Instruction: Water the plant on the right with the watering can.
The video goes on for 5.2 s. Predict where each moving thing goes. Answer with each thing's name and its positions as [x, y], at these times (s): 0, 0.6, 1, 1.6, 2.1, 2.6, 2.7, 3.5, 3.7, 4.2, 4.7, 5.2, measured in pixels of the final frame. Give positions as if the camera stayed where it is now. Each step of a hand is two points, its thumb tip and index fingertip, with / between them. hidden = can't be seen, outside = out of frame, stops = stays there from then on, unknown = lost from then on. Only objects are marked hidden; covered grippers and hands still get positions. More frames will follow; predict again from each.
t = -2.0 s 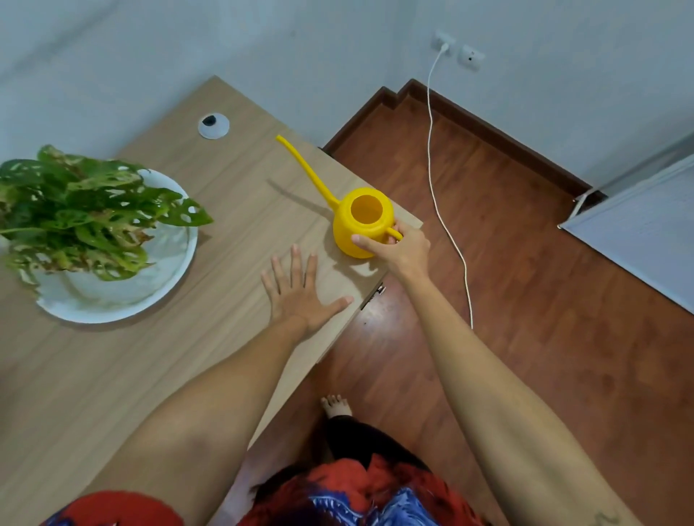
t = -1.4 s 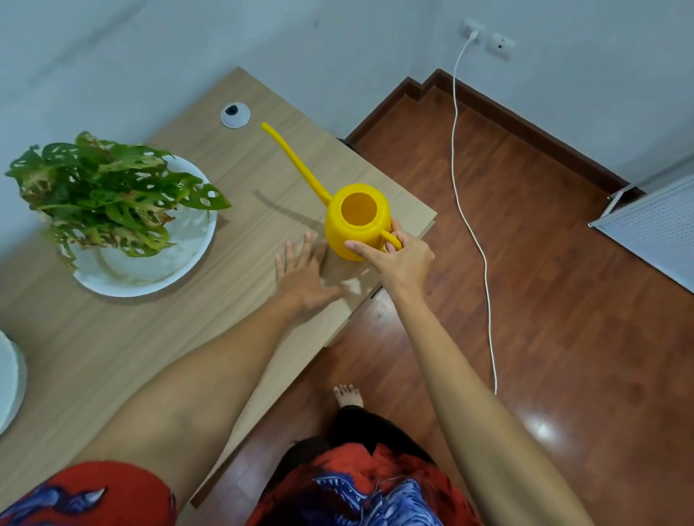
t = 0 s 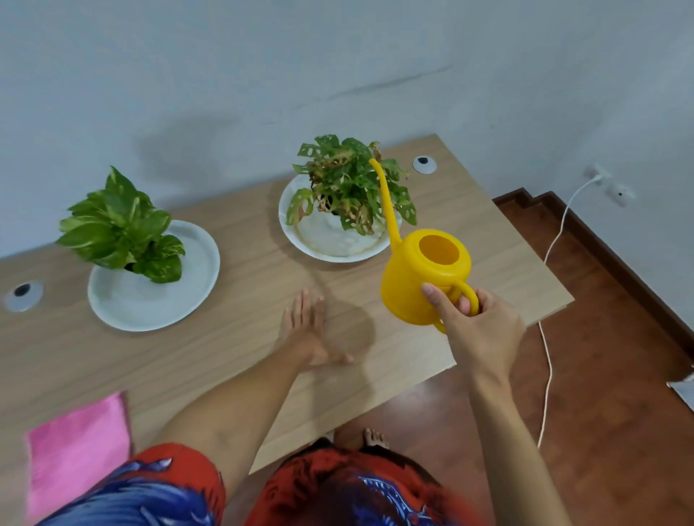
yellow watering can: [423, 278] [392, 295] [375, 295] [365, 292] [351, 272] [341, 246] [342, 241] [376, 212] [387, 219] [405, 254] [393, 275] [375, 268]
left hand: [355, 358]/[315, 294] [349, 369]/[314, 297] [348, 368]/[315, 297] [347, 367]/[316, 298] [339, 363]/[310, 306] stops
right hand: [425, 284]/[466, 321] [397, 294]/[434, 334] [379, 294]/[418, 332] [367, 289]/[406, 327] [355, 268]/[392, 306] [347, 240]/[388, 275] [348, 234]/[388, 270] [378, 198]/[420, 238] [390, 205]/[430, 246] [417, 247]/[451, 285] [401, 269]/[440, 312] [380, 263]/[422, 302]

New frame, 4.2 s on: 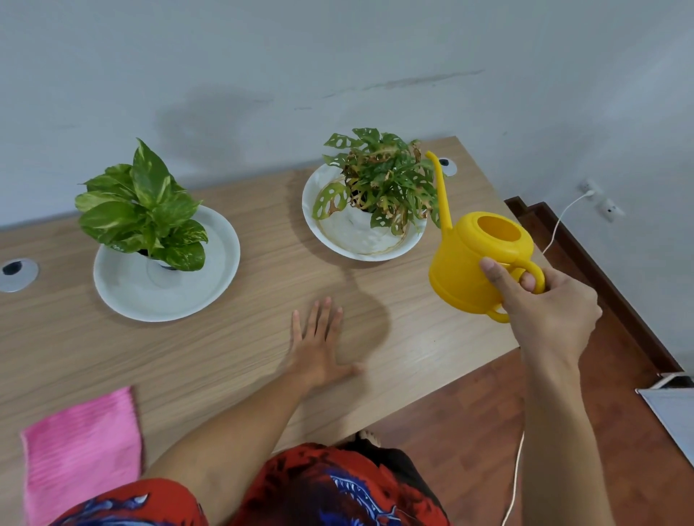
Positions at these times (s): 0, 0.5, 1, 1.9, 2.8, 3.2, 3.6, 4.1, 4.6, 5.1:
yellow watering can: [478, 262] [465, 284] [449, 275] [477, 250] [447, 219] [472, 221] [485, 257] [478, 289] [497, 287] [491, 246]
right hand: [487, 256]/[523, 298] [473, 279]/[509, 325] [457, 271]/[491, 313] [486, 239]/[523, 287] [454, 209]/[493, 251] [480, 208]/[512, 247] [497, 247]/[531, 294] [491, 286]/[527, 331] [509, 279]/[543, 327] [498, 235]/[527, 273]

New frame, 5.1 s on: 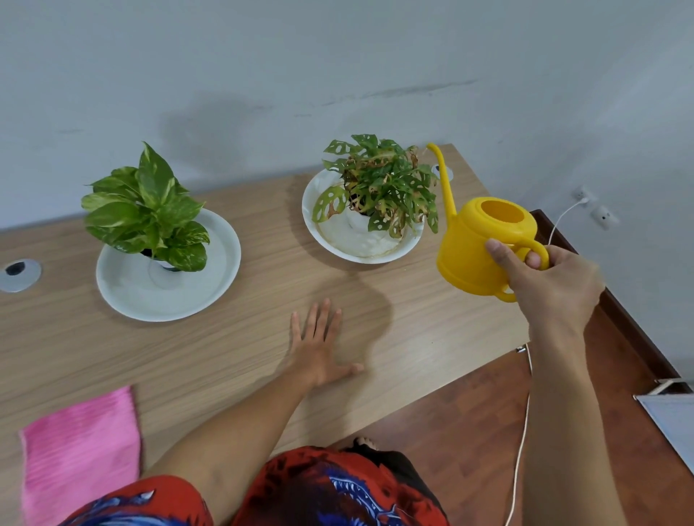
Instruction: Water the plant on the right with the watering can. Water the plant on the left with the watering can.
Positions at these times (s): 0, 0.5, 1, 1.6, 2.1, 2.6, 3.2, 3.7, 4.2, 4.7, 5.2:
yellow watering can: [485, 245] [451, 246] [408, 285] [291, 300] [231, 312] [220, 316] [252, 300] [238, 323] [222, 315] [224, 289] [211, 262]
left hand: [363, 364]/[336, 306] [361, 365]/[336, 306] [338, 348]/[310, 305] [254, 359]/[203, 332] [252, 372]/[181, 341] stops
right hand: [492, 234]/[520, 272] [457, 241]/[497, 277] [415, 296]/[454, 331] [296, 310]/[349, 329] [236, 317]/[302, 332] [223, 319]/[290, 332] [252, 302]/[315, 320] [238, 327]/[304, 340] [220, 320]/[288, 332] [224, 291]/[288, 304] [209, 257]/[276, 272]

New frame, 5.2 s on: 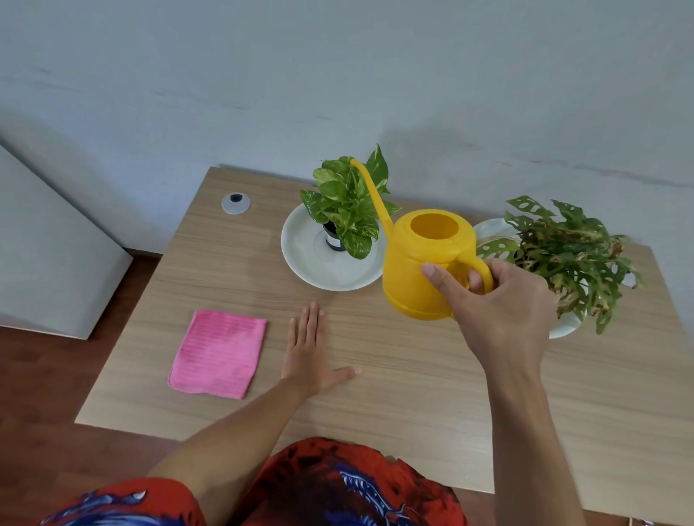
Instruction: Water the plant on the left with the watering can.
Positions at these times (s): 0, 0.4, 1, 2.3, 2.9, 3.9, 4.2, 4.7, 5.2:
yellow watering can: [427, 265] [411, 259] [409, 241] [439, 273] [452, 253] [440, 310] [445, 316] [452, 292] [428, 265]
right hand: [427, 260]/[481, 300] [408, 255]/[463, 290] [407, 231]/[459, 266] [442, 267]/[494, 306] [455, 243]/[505, 285] [444, 310]/[499, 352] [450, 319]/[501, 361] [457, 291]/[511, 335] [432, 264]/[488, 303]

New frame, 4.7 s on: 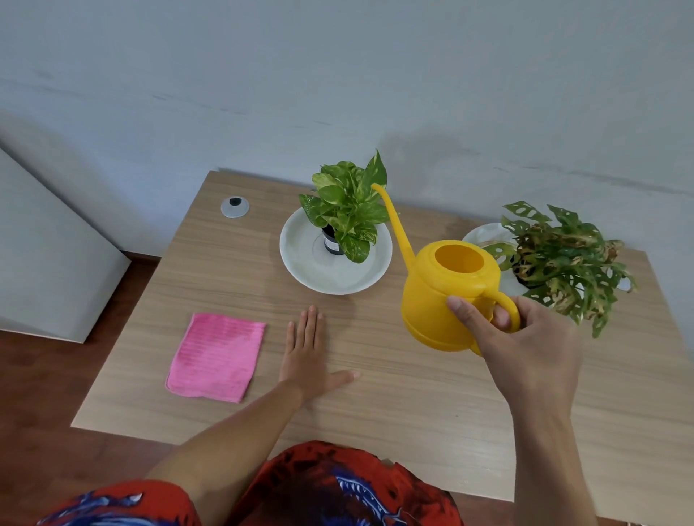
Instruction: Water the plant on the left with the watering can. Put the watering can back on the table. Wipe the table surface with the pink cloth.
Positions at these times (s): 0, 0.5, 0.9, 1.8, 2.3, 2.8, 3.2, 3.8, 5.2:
yellow watering can: [449, 295] [425, 269] [434, 278] outside outside outside outside stops
pink cloth: [216, 357] [216, 357] [216, 357] [216, 357] [216, 357] [216, 357] [216, 357] [216, 357] [234, 263]
left hand: [360, 370]/[315, 311] [360, 371]/[315, 311] [362, 370]/[318, 311] [585, 485]/[562, 403] [654, 499]/[617, 415] [651, 501]/[613, 415] [621, 484]/[605, 416] [446, 433]/[418, 376] [261, 254]/[254, 235]
right hand: [453, 294]/[506, 337] [429, 268]/[484, 306] [445, 299]/[488, 342] outside outside outside outside [476, 422]/[509, 393] [302, 347]/[311, 319]

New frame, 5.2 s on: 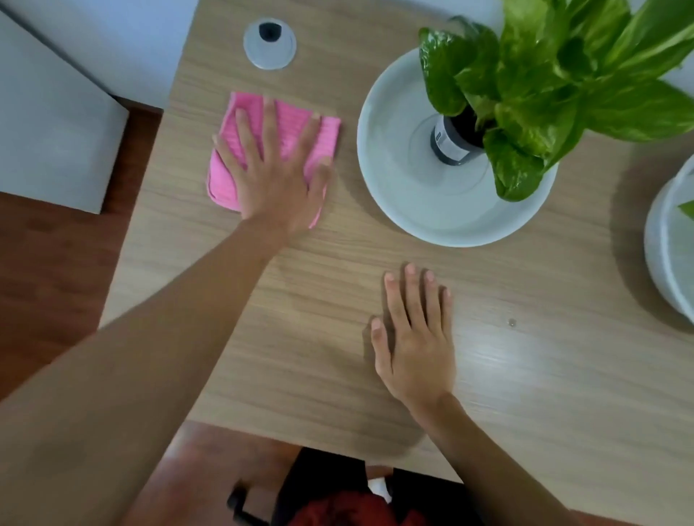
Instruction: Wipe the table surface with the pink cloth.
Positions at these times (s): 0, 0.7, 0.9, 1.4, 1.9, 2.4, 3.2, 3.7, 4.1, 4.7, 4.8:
pink cloth: [273, 158] [299, 216] [331, 258] [472, 301] [554, 156] [536, 213] [609, 356] [676, 354] outside outside outside
left hand: [322, 154]/[308, 112] [365, 238]/[350, 192] [400, 286]/[389, 238] [543, 336]/[549, 292] [634, 183]/[635, 140] [619, 248]/[618, 206] outside outside outside outside outside
right hand: [382, 316]/[398, 274] [442, 335]/[463, 297] [532, 379]/[556, 349] [642, 387]/[667, 363] [635, 383]/[662, 361] [639, 387]/[662, 362] outside outside stops

